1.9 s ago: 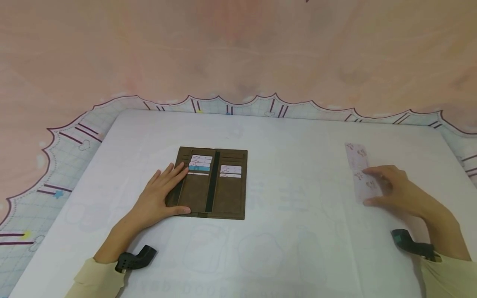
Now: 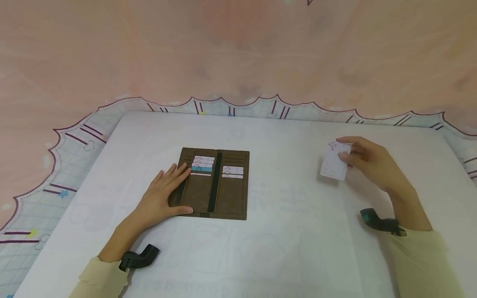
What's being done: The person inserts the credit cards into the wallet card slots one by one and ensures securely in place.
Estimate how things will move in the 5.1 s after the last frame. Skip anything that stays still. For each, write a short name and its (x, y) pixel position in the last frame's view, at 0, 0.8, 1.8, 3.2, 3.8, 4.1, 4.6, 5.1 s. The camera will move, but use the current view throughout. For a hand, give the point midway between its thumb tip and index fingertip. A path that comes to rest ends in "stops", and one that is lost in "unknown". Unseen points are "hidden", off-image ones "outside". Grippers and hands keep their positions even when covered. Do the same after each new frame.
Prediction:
white card with pink floral print: (335, 160) (291, 147) (250, 142) (238, 150) (235, 152) (235, 153) stops
right hand: (333, 148) (290, 137) (249, 131) (238, 140) (235, 143) (234, 144) (232, 146) (232, 150)

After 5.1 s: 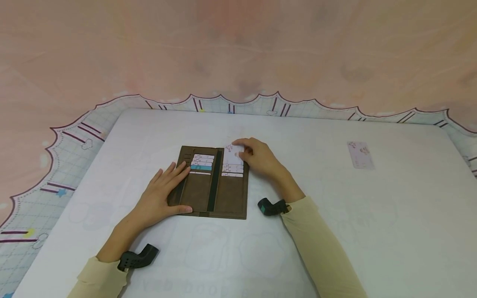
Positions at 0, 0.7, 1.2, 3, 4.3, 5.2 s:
white card with pink floral print: (234, 155) (234, 157) (234, 158) (234, 161) stops
right hand: (232, 149) (232, 152) (232, 154) (233, 157) stops

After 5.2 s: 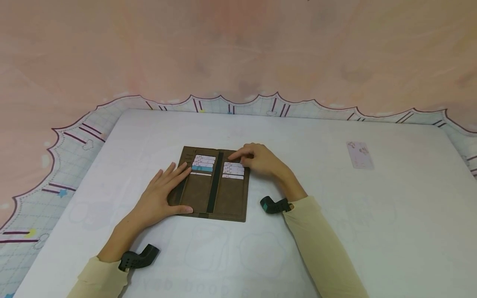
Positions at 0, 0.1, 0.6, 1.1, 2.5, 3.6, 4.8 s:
right hand: (231, 159) (231, 159) (261, 138) (320, 134) (361, 151) (353, 153) (345, 151)

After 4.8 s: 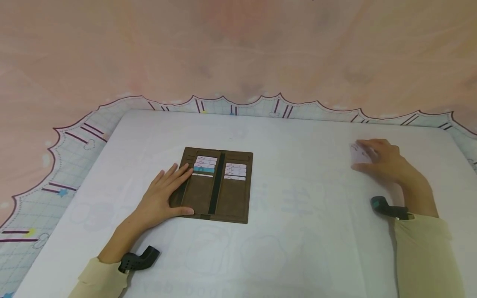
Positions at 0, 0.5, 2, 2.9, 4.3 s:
white card with pink floral print: (361, 155) (364, 153) (327, 135) (274, 133) (240, 147)
right hand: (349, 153) (350, 153) (327, 123) (277, 122) (243, 137)

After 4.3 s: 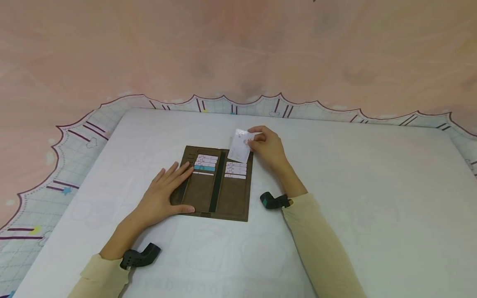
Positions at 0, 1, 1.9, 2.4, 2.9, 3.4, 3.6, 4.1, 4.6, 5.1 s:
white card with pink floral print: (240, 146) (240, 149) (238, 152) (238, 153) (237, 154) (237, 155) (237, 155) (237, 156) stops
right hand: (244, 137) (242, 141) (239, 144) (239, 146) (238, 147) (238, 148) (238, 148) (240, 150) (239, 152) (239, 155)

